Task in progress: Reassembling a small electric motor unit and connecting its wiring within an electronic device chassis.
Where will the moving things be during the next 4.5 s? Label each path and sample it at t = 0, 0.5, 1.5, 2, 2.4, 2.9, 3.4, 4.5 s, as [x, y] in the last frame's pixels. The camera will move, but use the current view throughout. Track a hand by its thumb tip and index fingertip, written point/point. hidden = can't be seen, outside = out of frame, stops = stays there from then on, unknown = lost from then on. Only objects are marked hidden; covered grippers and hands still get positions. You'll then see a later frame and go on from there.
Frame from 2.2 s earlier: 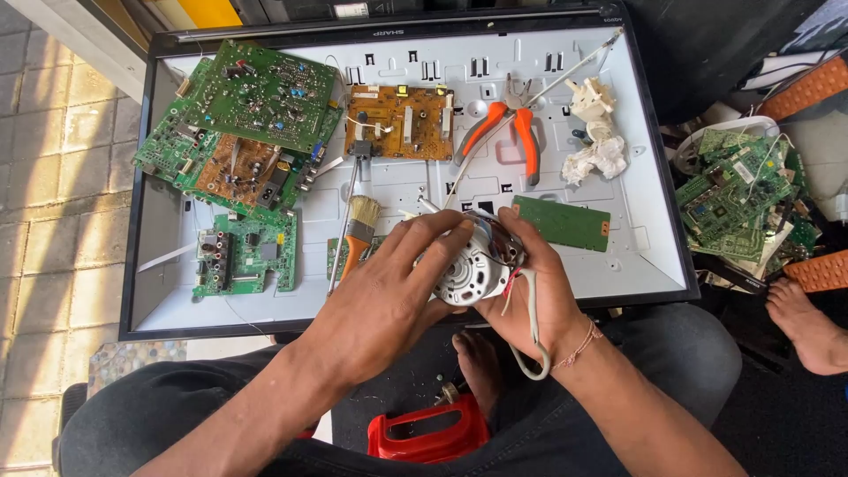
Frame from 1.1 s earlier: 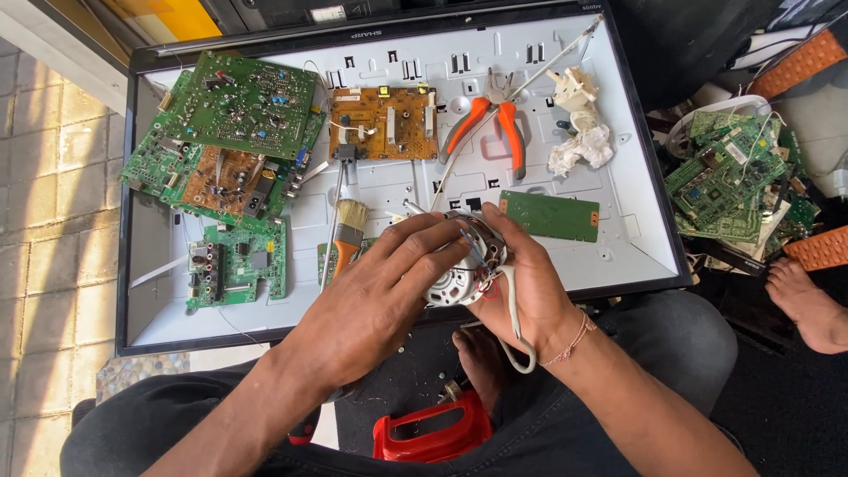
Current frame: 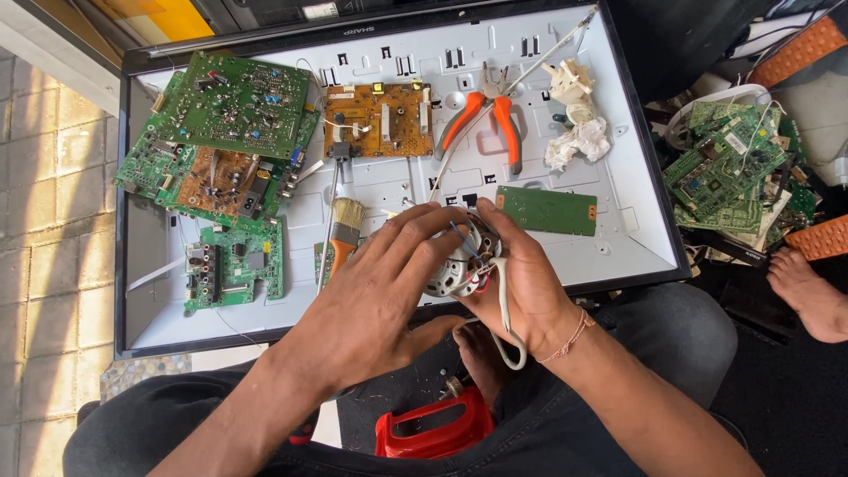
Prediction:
round perforated silver motor end cover: [448, 272] [461, 273] [446, 263] [442, 273] [440, 280] [434, 276] [450, 245] [412, 239]
left hand: [447, 326]/[459, 237] [480, 289]/[473, 232] [463, 297]/[447, 213] [478, 275]/[486, 218] [461, 217]/[466, 211] [452, 219]/[437, 218] [443, 302]/[445, 196] [404, 299]/[414, 190]
right hand: [485, 211]/[471, 211] [484, 218]/[460, 216] [486, 214]/[470, 214] [487, 223]/[464, 225] [476, 227]/[457, 227] [478, 224]/[455, 222] [495, 204]/[452, 211] [517, 198]/[480, 204]

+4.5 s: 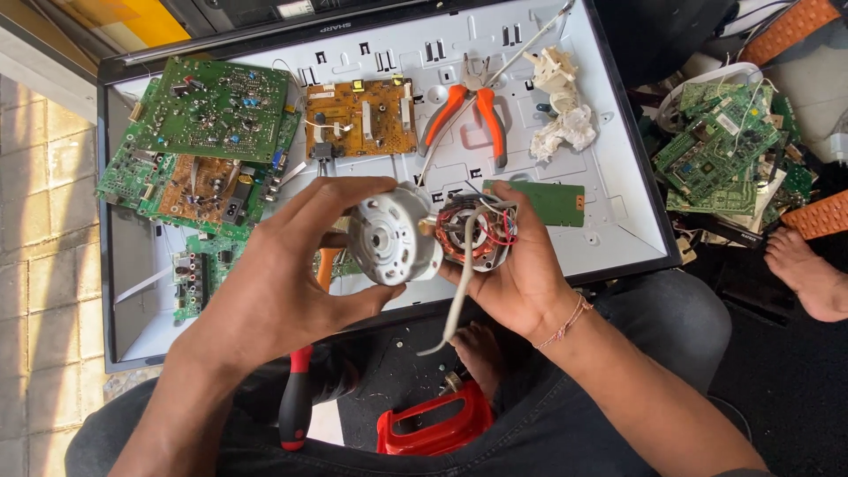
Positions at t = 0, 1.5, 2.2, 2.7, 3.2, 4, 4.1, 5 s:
electric motor with copper windings and attached cable: [473, 232] [476, 236] [464, 244] [467, 246] [471, 251] [460, 245] [459, 246] [451, 237]
round perforated silver motor end cover: [392, 237] [351, 239] [343, 238] [334, 237] stops
left hand: [387, 300]/[390, 187] [364, 262]/[318, 213] [417, 282]/[386, 190] [442, 290]/[461, 239] [439, 278]/[457, 215] [447, 290]/[437, 223] [469, 291]/[439, 214] [477, 257]/[403, 234]
right hand: [502, 188]/[466, 197] [506, 180]/[439, 211] [493, 198]/[433, 213] [479, 209]/[455, 224] [480, 211]/[460, 223] [486, 198]/[452, 218] [490, 199]/[452, 214] [494, 210]/[466, 205]

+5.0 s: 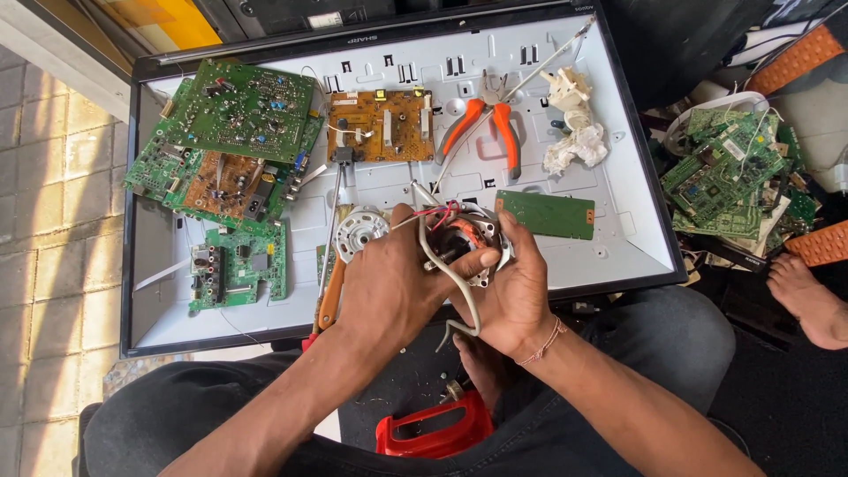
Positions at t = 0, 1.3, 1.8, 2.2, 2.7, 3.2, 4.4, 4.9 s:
electric motor with copper windings and attached cable: [465, 242] [492, 251] [490, 254] [477, 262] [475, 263] [473, 264] [470, 272] [478, 265]
left hand: [491, 262]/[420, 237] [467, 287]/[448, 228] [444, 279]/[443, 245] [428, 254]/[443, 231] [443, 263]/[434, 290] [428, 237]/[440, 260] [406, 219]/[406, 200] [420, 270]/[416, 186]
right hand: [507, 219]/[480, 214] [513, 210]/[484, 215] [512, 215]/[464, 215] [501, 219]/[464, 226] [497, 217]/[455, 224] [493, 212]/[467, 231] [483, 221]/[432, 243] [497, 216]/[457, 230]

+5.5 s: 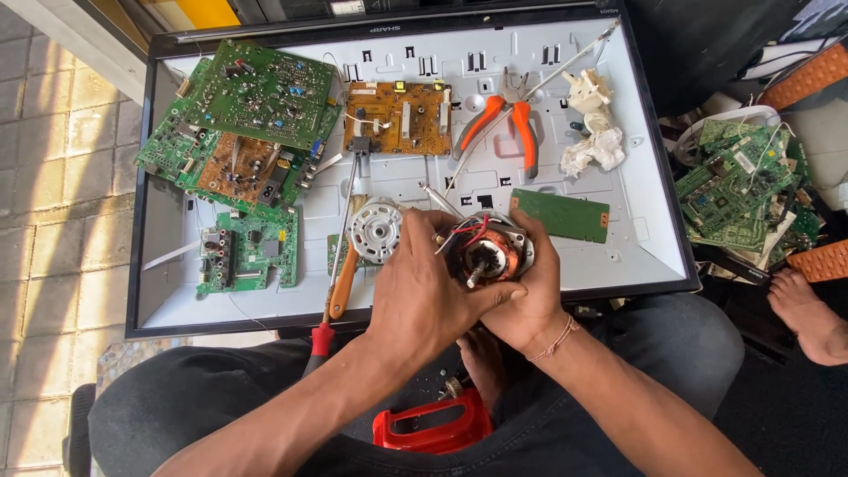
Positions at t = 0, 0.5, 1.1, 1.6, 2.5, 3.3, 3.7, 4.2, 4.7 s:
electric motor with copper windings and attached cable: [486, 252] [481, 248] [483, 250] [489, 248] [489, 245] [491, 255] [495, 249] [492, 252] [475, 277]
left hand: [513, 296]/[440, 220] [494, 290]/[454, 213] [496, 291]/[454, 208] [493, 295]/[472, 207] [477, 289]/[464, 191] [474, 265]/[479, 221] [522, 371]/[544, 317] [455, 265]/[458, 223] [502, 233]/[503, 215]
right hand: [517, 211]/[475, 221] [512, 212]/[486, 217] [520, 209]/[501, 209] [517, 203]/[474, 210] [513, 206]/[488, 213] [505, 218]/[481, 217] [523, 210]/[464, 210] [518, 210]/[484, 218] [492, 229]/[450, 228]

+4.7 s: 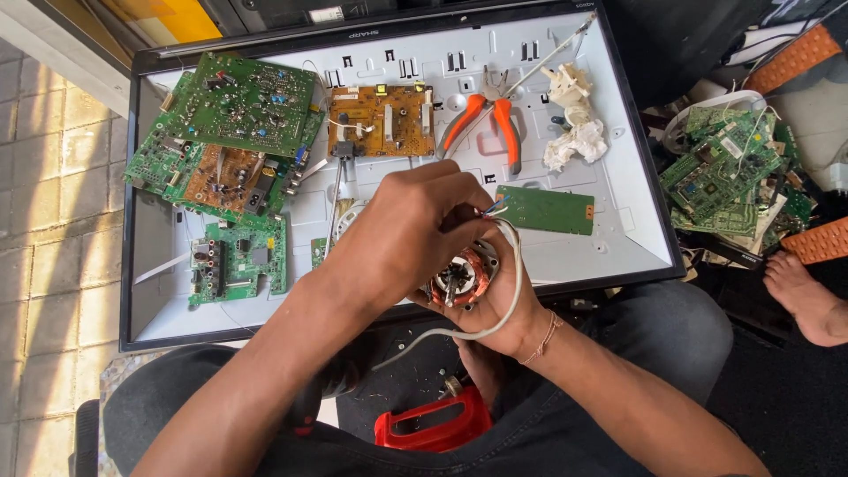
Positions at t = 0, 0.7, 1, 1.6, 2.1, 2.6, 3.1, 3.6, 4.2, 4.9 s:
electric motor with copper windings and attached cable: [460, 274] [467, 268] [483, 257] [530, 220] [512, 223] [520, 225] [518, 224] [508, 221] stops
round perforated silver motor end cover: [348, 225] [348, 225] [348, 225] [348, 225] [382, 217] [525, 216] [510, 226] [499, 222] [516, 228] [510, 224]
left hand: [482, 229]/[483, 211] [514, 203]/[506, 169] [508, 211]/[499, 140] [379, 283]/[373, 192] [387, 258]/[373, 190] [494, 278]/[498, 174] [503, 281]/[499, 177] [517, 256]/[454, 196] [492, 288]/[516, 179] [490, 286]/[474, 192]
right hand: [477, 227]/[437, 227] [485, 219]/[436, 239] [500, 220]/[448, 229] [560, 196]/[513, 186] [530, 194]/[496, 192] [541, 195]/[501, 183] [538, 206]/[496, 192] stops

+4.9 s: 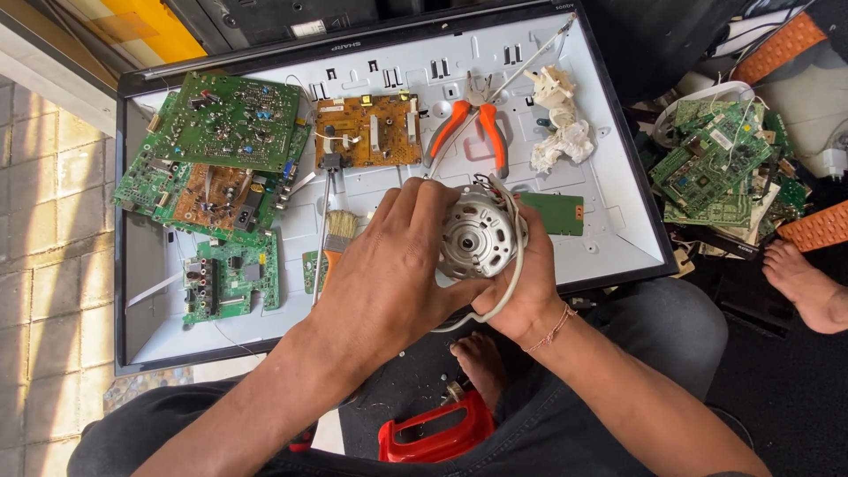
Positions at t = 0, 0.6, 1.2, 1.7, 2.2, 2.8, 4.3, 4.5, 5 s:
left hand: [474, 294]/[451, 201] [487, 293]/[449, 214] [485, 287]/[444, 224] [476, 287]/[441, 226] [499, 265]/[423, 227] [486, 255]/[421, 206] [464, 253]/[464, 198] [456, 257]/[462, 196] [455, 249]/[457, 201]
right hand: [518, 206]/[477, 195] [513, 207]/[475, 199] [509, 206]/[473, 208] [507, 207]/[484, 209] [503, 205]/[468, 208] [500, 205]/[481, 202] [511, 203]/[475, 196] stops

